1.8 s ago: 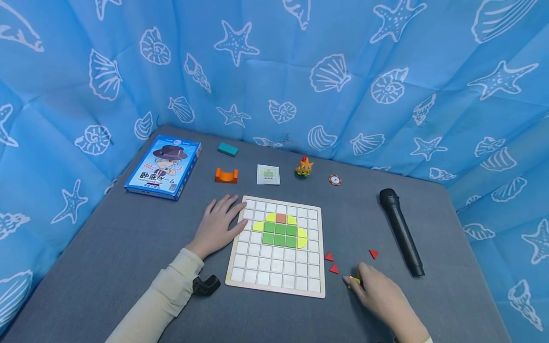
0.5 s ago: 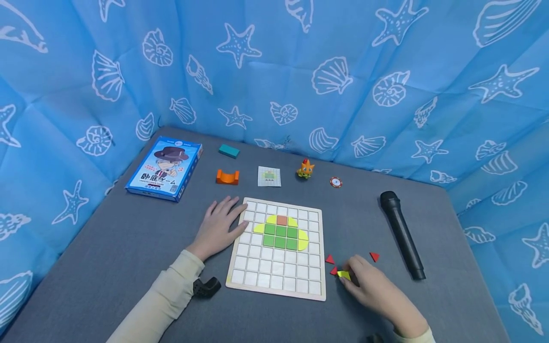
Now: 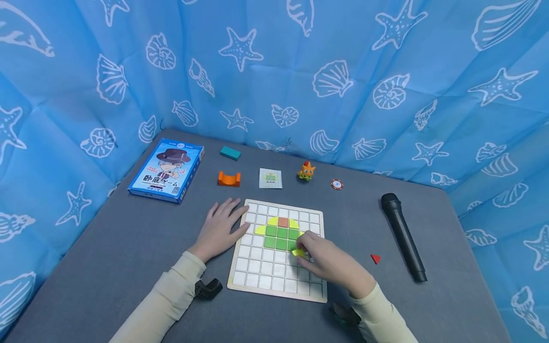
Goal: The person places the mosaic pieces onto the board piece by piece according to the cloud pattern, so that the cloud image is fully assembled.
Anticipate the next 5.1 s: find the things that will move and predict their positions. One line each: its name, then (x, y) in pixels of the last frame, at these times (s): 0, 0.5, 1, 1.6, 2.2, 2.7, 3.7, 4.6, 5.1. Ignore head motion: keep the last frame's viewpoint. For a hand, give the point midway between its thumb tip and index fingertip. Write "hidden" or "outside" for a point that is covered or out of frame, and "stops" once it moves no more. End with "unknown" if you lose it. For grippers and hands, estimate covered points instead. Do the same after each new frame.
yellow quarter-circle mosaic piece: (298, 252) (266, 239) (257, 239) stops
right hand: (301, 256) (268, 242) (259, 242) (259, 243) (260, 243) (269, 241) (376, 257) (374, 261) (372, 260)

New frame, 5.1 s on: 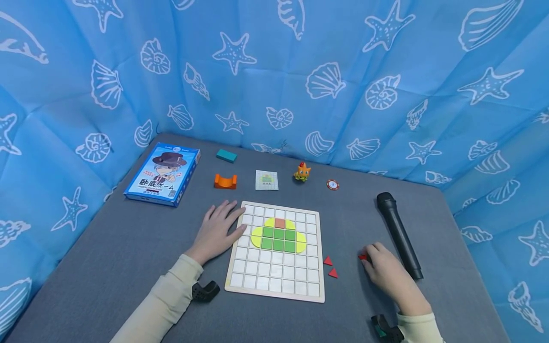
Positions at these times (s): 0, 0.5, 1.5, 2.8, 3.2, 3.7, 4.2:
red triangle mosaic piece: (363, 256) (345, 253) (290, 261) stops
right hand: (368, 259) (348, 256) (294, 262) (291, 265) (307, 256) (334, 264) (333, 260)

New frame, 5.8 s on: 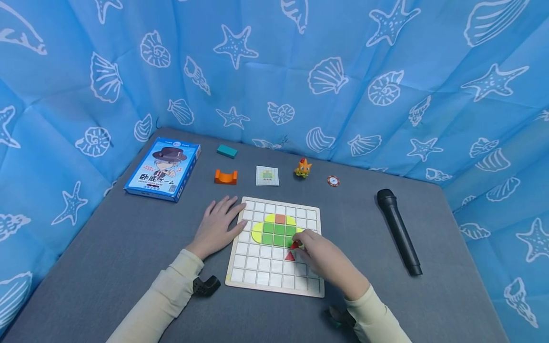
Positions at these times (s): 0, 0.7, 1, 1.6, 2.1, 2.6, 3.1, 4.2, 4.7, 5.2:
red triangle mosaic piece: (294, 246) (277, 254) (277, 254) (276, 255) (276, 255) (276, 255) (276, 255) (276, 255) (276, 255) hidden
red triangle mosaic piece: (332, 268) (332, 268) (332, 268) (332, 268) (332, 268) (332, 268) (332, 270) (322, 250) (276, 249) (265, 252)
right hand: (299, 249) (281, 256) (281, 257) (280, 259) (314, 254) (338, 276) (336, 271) (326, 253) (280, 252) (268, 253)

